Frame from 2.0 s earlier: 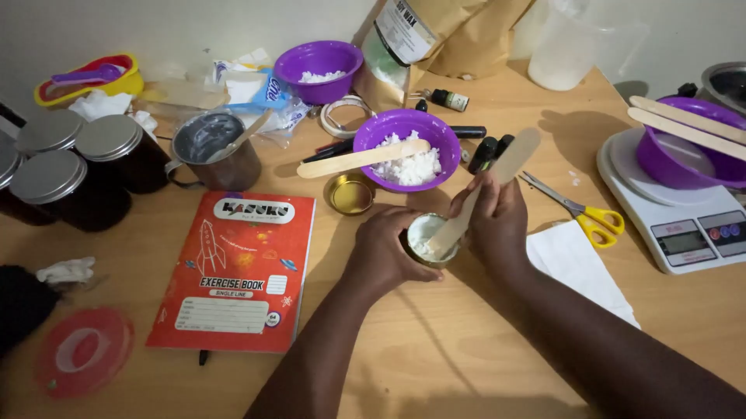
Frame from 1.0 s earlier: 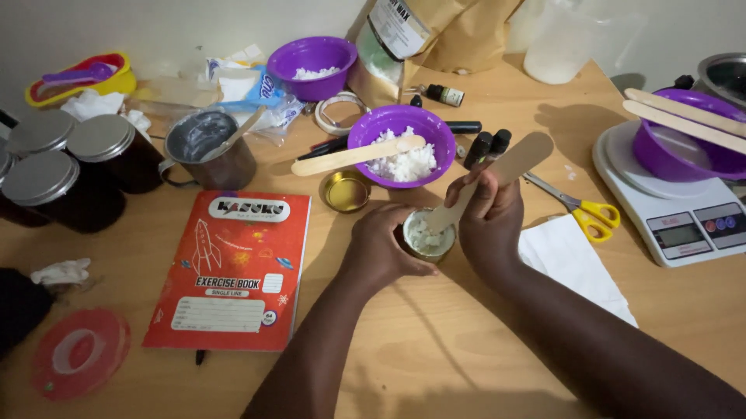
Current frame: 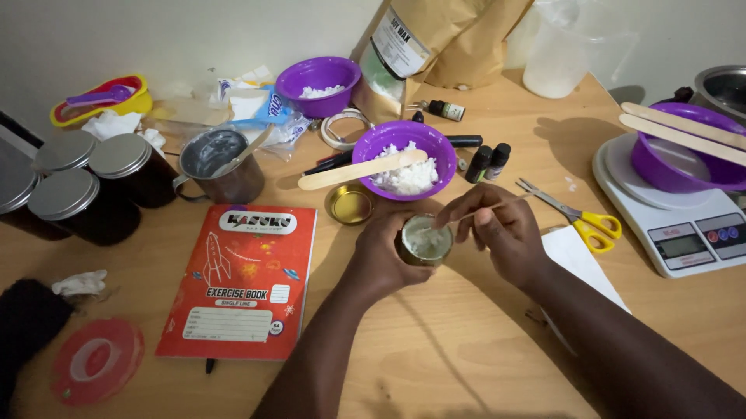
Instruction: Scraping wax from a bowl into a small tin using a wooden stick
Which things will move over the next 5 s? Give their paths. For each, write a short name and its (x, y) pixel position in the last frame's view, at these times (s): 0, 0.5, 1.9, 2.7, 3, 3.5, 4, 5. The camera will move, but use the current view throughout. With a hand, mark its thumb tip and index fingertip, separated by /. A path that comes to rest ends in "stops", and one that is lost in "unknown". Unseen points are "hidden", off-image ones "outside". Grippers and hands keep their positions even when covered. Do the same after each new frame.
small gold wax tin: (425, 241) (427, 238) (423, 237) (432, 249) stops
flat wooden stick: (480, 212) (489, 233) (472, 265) (503, 239) (495, 263) (479, 263) (472, 197) (483, 216)
left hand: (443, 274)/(422, 214) (446, 270)/(426, 217) (439, 270)/(427, 227) (445, 287)/(430, 233) (449, 289)/(442, 234) (449, 287)/(446, 233) (445, 285)/(439, 238) (441, 297)/(429, 215)
right hand: (480, 209)/(451, 216) (533, 199)/(516, 246) (478, 257)/(489, 296) (561, 191)/(537, 251) (527, 254)/(510, 297) (467, 237)/(470, 287) (474, 136)/(490, 182) (495, 153)/(508, 194)

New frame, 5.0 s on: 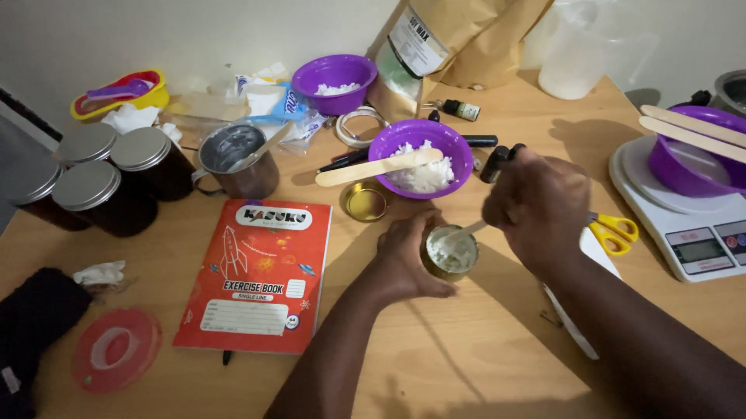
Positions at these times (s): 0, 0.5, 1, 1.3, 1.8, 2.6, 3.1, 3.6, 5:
flat wooden stick: (499, 218) (511, 244) (534, 207) (530, 193) (511, 140) (455, 173) (457, 170) (459, 174) (472, 163)
flat wooden stick: (379, 168) (379, 168) (379, 168) (379, 168) (380, 168) (368, 180) (380, 180) (377, 184) (387, 187)
left hand: (453, 298)/(441, 215) (458, 272)/(448, 229) (461, 274)/(441, 220) (405, 197)/(399, 201) (339, 181)/(356, 182) (349, 187)/(359, 191) (363, 183)/(366, 170) (363, 187)/(365, 173) (370, 189)/(373, 177)
right hand: (513, 155)/(525, 196) (533, 214)/(560, 249) (592, 140)/(582, 199) (603, 140)/(592, 166) (590, 135)/(557, 150) (457, 181)/(452, 177) (460, 175)/(451, 178) (466, 175)/(453, 185) (507, 160)/(503, 161)

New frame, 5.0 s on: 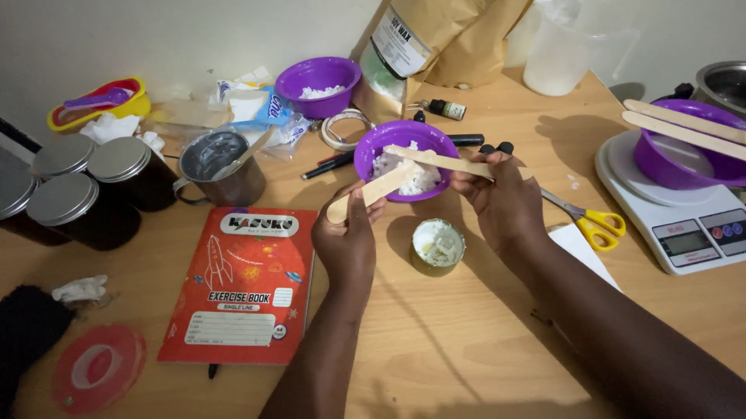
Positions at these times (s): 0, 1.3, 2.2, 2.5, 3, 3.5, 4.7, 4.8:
flat wooden stick: (459, 164) (466, 164) (475, 160) (474, 154) (480, 144) (490, 153) (476, 210) (473, 209)
flat wooden stick: (375, 191) (377, 196) (393, 190) (399, 187) (410, 187) (374, 181) (395, 192) (395, 192)
left hand: (357, 193)/(360, 181) (381, 192)/(388, 187) (385, 218)/(405, 200) (393, 220)/(408, 204) (409, 218)/(413, 203) (365, 192)/(366, 181) (456, 281)/(430, 222) (455, 279)/(431, 226)
right hand: (494, 160)/(490, 161) (518, 150)/(502, 161) (518, 135)/(507, 149) (515, 137)/(505, 149) (537, 143)/(523, 133) (543, 152)/(541, 145) (529, 170)/(468, 181) (515, 170)/(466, 182)

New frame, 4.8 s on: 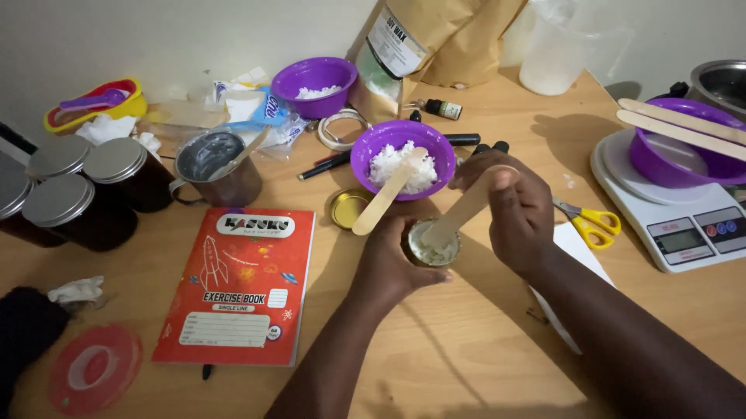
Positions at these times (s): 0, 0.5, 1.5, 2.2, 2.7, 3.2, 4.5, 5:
small gold wax tin: (431, 244) (438, 202) (411, 133) (414, 124) (414, 126) (409, 116) (437, 255) (437, 255)
flat wooden stick: (466, 208) (573, 174) (473, 170) (499, 135) (487, 148) (484, 147) (450, 183) (474, 145)
flat wooden stick: (390, 191) (390, 191) (390, 191) (390, 191) (390, 191) (390, 191) (378, 192) (365, 182)
left hand: (451, 279)/(427, 225) (423, 219)/(431, 163) (383, 137)/(427, 109) (380, 129)/(428, 102) (377, 129)/(430, 108) (369, 133)/(417, 98) (355, 195)/(377, 206) (331, 193)/(348, 197)
right hand: (507, 169)/(460, 181) (653, 168)/(591, 164) (459, 177)/(464, 174) (536, 119)/(510, 133) (511, 137)/(498, 151) (509, 141)/(500, 149) (472, 184)/(455, 175) (498, 139)/(494, 143)

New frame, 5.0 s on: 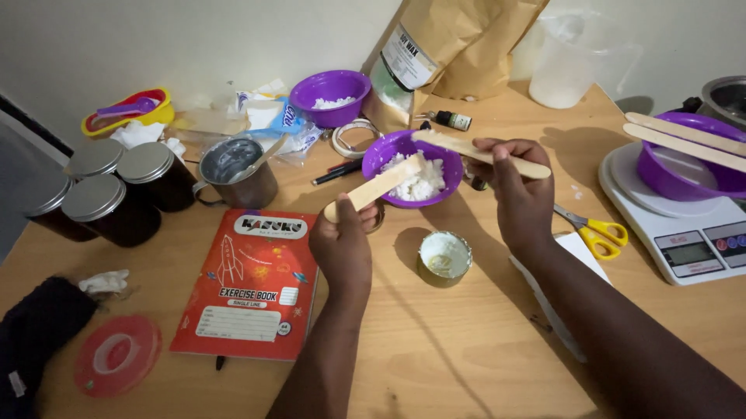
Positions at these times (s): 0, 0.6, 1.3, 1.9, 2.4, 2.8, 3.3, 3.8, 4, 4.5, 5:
flat wooden stick: (480, 154) (470, 166) (462, 160) (500, 148) (535, 184) (481, 216) (482, 233) stops
left hand: (343, 198)/(359, 202) (347, 202)/(353, 191) (365, 200)/(370, 190) (335, 186)/(359, 193) (416, 236)/(397, 247) (444, 286)/(433, 239) (459, 284)/(438, 233) (454, 287)/(444, 231) (452, 286)/(442, 237) (454, 291)/(445, 237) (455, 285)/(449, 241)
right hand: (503, 148)/(500, 152) (487, 155)/(484, 166) (508, 164)/(483, 156) (551, 143)/(521, 138) (593, 135)/(561, 143) (543, 162)/(501, 164) (542, 179)/(504, 224) (535, 182)/(504, 233) (537, 183)/(505, 232) (547, 185)/(506, 235) (534, 183)/(510, 232)

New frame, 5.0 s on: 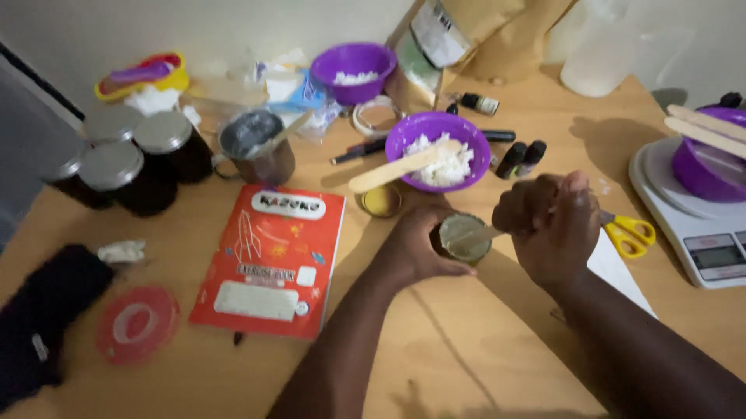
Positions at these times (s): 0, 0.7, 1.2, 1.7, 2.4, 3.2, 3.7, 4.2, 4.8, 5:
flat wooden stick: (516, 222) (540, 223) (526, 243) (516, 226) (515, 203) (512, 199) (524, 205) (540, 206) (538, 224) (530, 227)
left hand: (477, 275)/(473, 230) (474, 270)/(472, 232) (474, 282)/(470, 234) (476, 276)/(467, 236) (476, 283)/(467, 246) (477, 285)/(463, 233) (463, 282)/(454, 203) (470, 284)/(456, 222) (472, 278)/(470, 224) (473, 278)/(469, 224)
right hand: (580, 175)/(544, 225) (566, 189)/(582, 224) (524, 222)/(536, 266) (516, 197)/(528, 243) (521, 160)/(531, 204) (537, 151)/(549, 179) (546, 155)/(557, 186) (584, 157)/(559, 199) (550, 205)/(557, 243) (537, 214)/(535, 246)

